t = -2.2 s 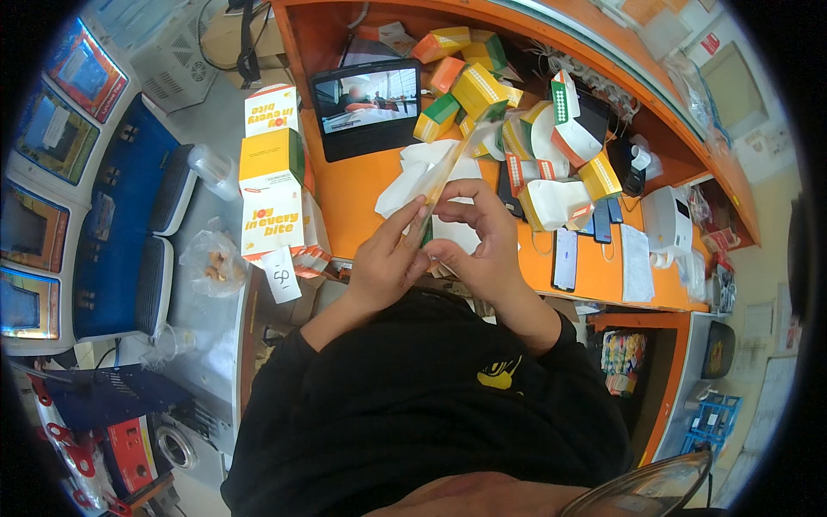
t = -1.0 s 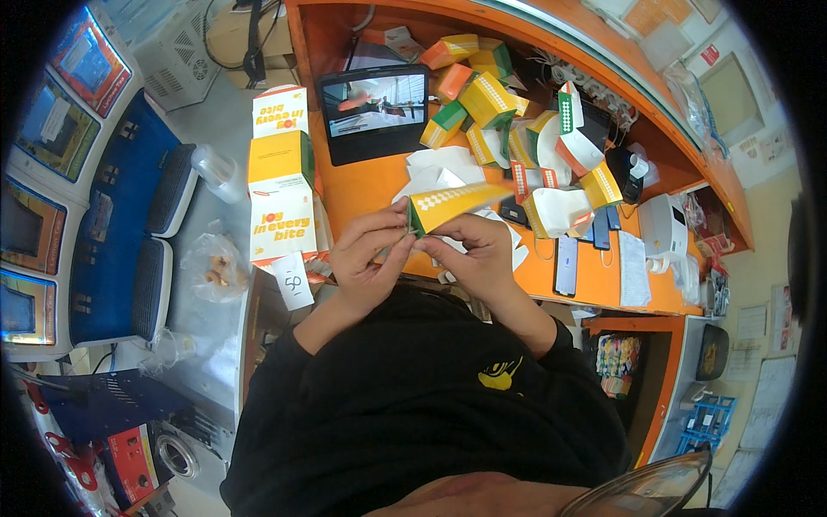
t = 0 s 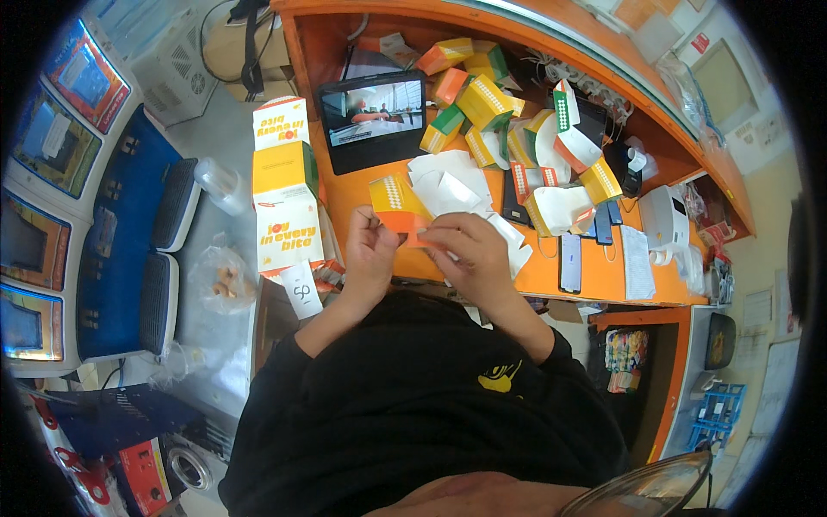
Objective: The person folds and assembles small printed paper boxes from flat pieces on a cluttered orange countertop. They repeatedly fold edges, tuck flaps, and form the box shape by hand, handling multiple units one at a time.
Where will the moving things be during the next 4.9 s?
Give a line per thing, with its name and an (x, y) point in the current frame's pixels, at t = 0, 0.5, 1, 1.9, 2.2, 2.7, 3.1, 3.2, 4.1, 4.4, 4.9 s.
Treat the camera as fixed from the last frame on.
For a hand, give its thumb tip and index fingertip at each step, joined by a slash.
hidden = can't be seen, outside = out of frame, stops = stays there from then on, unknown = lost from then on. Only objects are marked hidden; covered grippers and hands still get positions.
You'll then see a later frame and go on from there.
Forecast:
yellow, white, green and orange printed paper box: (424, 211) (441, 214) (451, 212) (478, 162) (493, 163) (485, 246) (488, 259) (496, 258) (413, 231) (405, 214) (385, 244)
left hand: (388, 223)/(390, 211) (422, 241)/(423, 241) (417, 235)/(425, 223) (396, 226)/(412, 217) (415, 231)/(387, 206) (425, 250)/(420, 246) (430, 249)/(430, 245) (430, 250)/(433, 238) (429, 241)/(429, 218) (418, 231)/(419, 219) (434, 256)/(428, 229)
right hand: (432, 245)/(434, 234) (436, 245)/(444, 237) (430, 254)/(423, 230) (482, 216)/(484, 193) (474, 220)/(474, 203) (458, 250)/(454, 240) (463, 257)/(458, 242) (459, 256)/(453, 239) (461, 241)/(467, 231) (448, 260)/(458, 252) (451, 252)/(459, 248)

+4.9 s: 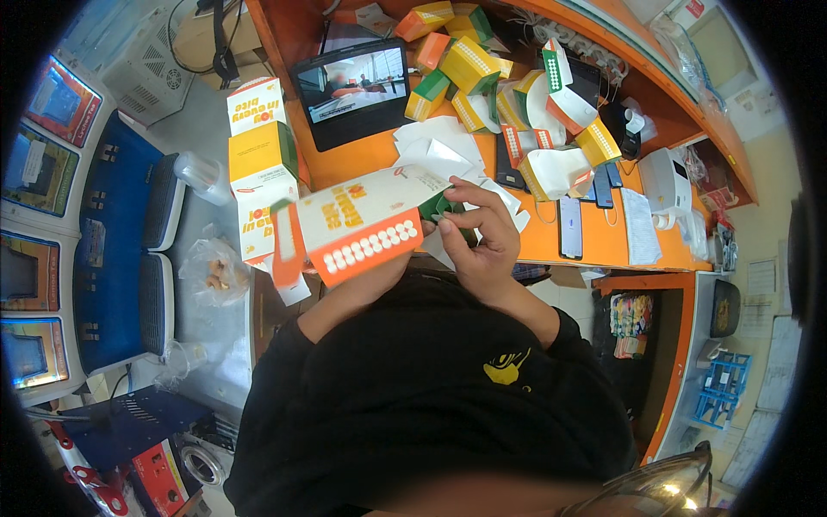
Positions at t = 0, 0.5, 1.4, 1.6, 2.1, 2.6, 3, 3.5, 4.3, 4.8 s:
yellow, white, green and orange printed paper box: (368, 220) (360, 237) (407, 226) (409, 218) (402, 231) (411, 234) (451, 225) (438, 225) (444, 214) (434, 244)
left hand: (422, 229)/(415, 200) (409, 231)/(400, 201) (368, 239)/(380, 212) (371, 219)/(381, 206) (420, 235)/(416, 223) (431, 250)/(428, 219) (404, 217)/(395, 208) (414, 228)/(409, 221) (412, 231)/(399, 203) (378, 214)/(370, 190)
right hand: (439, 224)/(447, 219) (429, 232)/(435, 221) (427, 235)/(420, 226) (426, 236)/(430, 232) (421, 239)/(433, 240) (420, 227)/(416, 200) (480, 172)/(490, 163) (438, 211)/(437, 205) (419, 224)/(417, 214) (436, 215)/(439, 203)

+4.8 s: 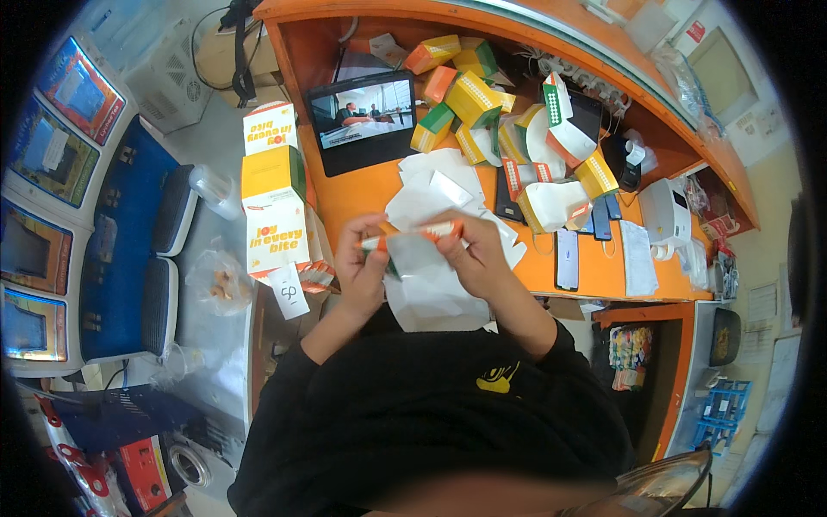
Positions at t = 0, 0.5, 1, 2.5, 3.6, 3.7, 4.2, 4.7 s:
yellow, white, green and orange printed paper box: (430, 271) (465, 232) (427, 254) (365, 60) stops
yellow, white, green and orange printed paper box: (437, 200) (437, 200) (437, 200) (436, 233) (448, 249) (455, 225) (413, 209) (459, 185)
left hand: (377, 240)/(370, 217) (398, 316)/(395, 196) (407, 287)/(410, 202) (374, 261)/(366, 231) (427, 246)/(431, 242) (408, 231)/(418, 231) (440, 244)/(416, 210) (423, 244)/(423, 227)
right hand: (429, 243)/(432, 231) (546, 196)/(522, 189) (436, 233)/(434, 213) (393, 195)/(401, 185) (443, 238)/(434, 230) (469, 208)/(463, 196) (439, 239)/(429, 206) (458, 207)/(460, 201)

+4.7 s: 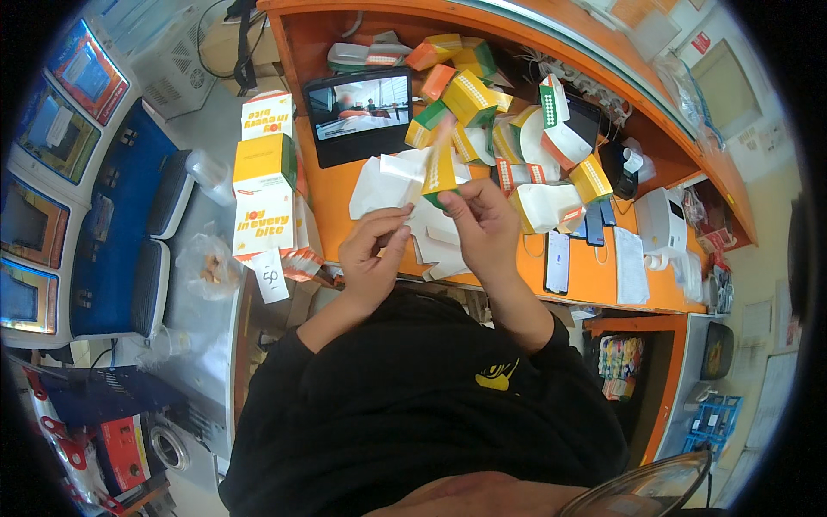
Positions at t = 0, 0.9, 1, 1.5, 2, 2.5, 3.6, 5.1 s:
yellow, white, green and orange printed paper box: (441, 174) (403, 188) (413, 187) (411, 196) (391, 216) (382, 214) (453, 174) (440, 209)
left hand: (406, 235)/(406, 218) (390, 234)/(378, 192) (383, 234)/(373, 192) (369, 223)/(372, 208) (383, 232)/(386, 225) (381, 236)/(382, 219) (412, 245)/(381, 206) (389, 235)/(386, 202)
right hand: (442, 199)/(445, 194) (390, 248)/(388, 226) (399, 234)/(401, 213) (424, 218)/(439, 217) (402, 238)/(408, 232) (384, 242)/(385, 231) (420, 226)/(413, 219) (394, 246)/(387, 236)

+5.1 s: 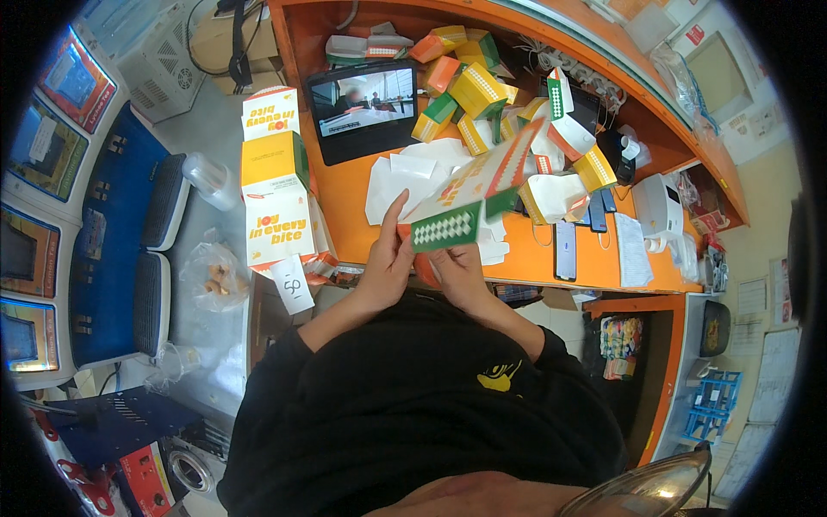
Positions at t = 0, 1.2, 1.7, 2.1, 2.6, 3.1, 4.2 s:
yellow, white, green and orange printed paper box: (468, 207) (416, 227) (388, 227) (375, 238) (380, 234) (414, 233) (417, 245)
left hand: (417, 234)/(410, 201) (437, 244)/(440, 231) (419, 240)/(419, 215) (417, 261)/(412, 227) (425, 253)/(422, 229) (421, 249)/(422, 239) (398, 230)/(403, 226)
right hand: (423, 246)/(413, 235) (452, 241)/(471, 242) (442, 250)/(456, 250) (438, 249)/(449, 250) (430, 252)/(434, 246) (433, 229)/(426, 210) (424, 241)/(438, 234)

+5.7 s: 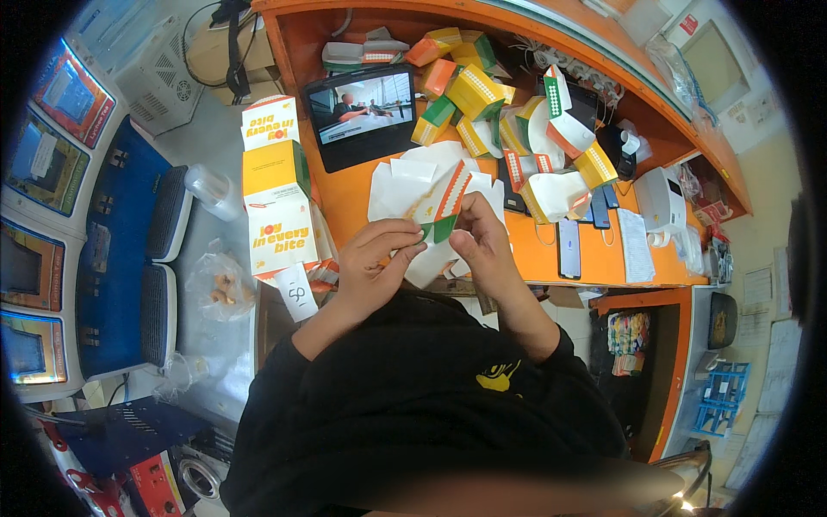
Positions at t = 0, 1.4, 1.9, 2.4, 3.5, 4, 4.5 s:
yellow, white, green and orange printed paper box: (435, 224) (457, 241) (472, 257) (462, 203) (407, 191) (346, 46) (346, 46)
flat paper box blank, white side up: (420, 190) (420, 190) (420, 190) (420, 190) (420, 190) (420, 190) (434, 206)
left hand: (416, 246)/(415, 237) (420, 232)/(399, 204) (416, 243)/(416, 213) (455, 283)/(403, 189) (372, 267)/(365, 235) (320, 305)/(321, 280) (384, 316)/(396, 299)
right hand: (447, 229)/(449, 218) (455, 248)/(445, 242) (487, 230)/(488, 235) (470, 211)/(496, 165) (426, 153)/(418, 136) (379, 164)/(379, 149) (415, 240)/(414, 226)

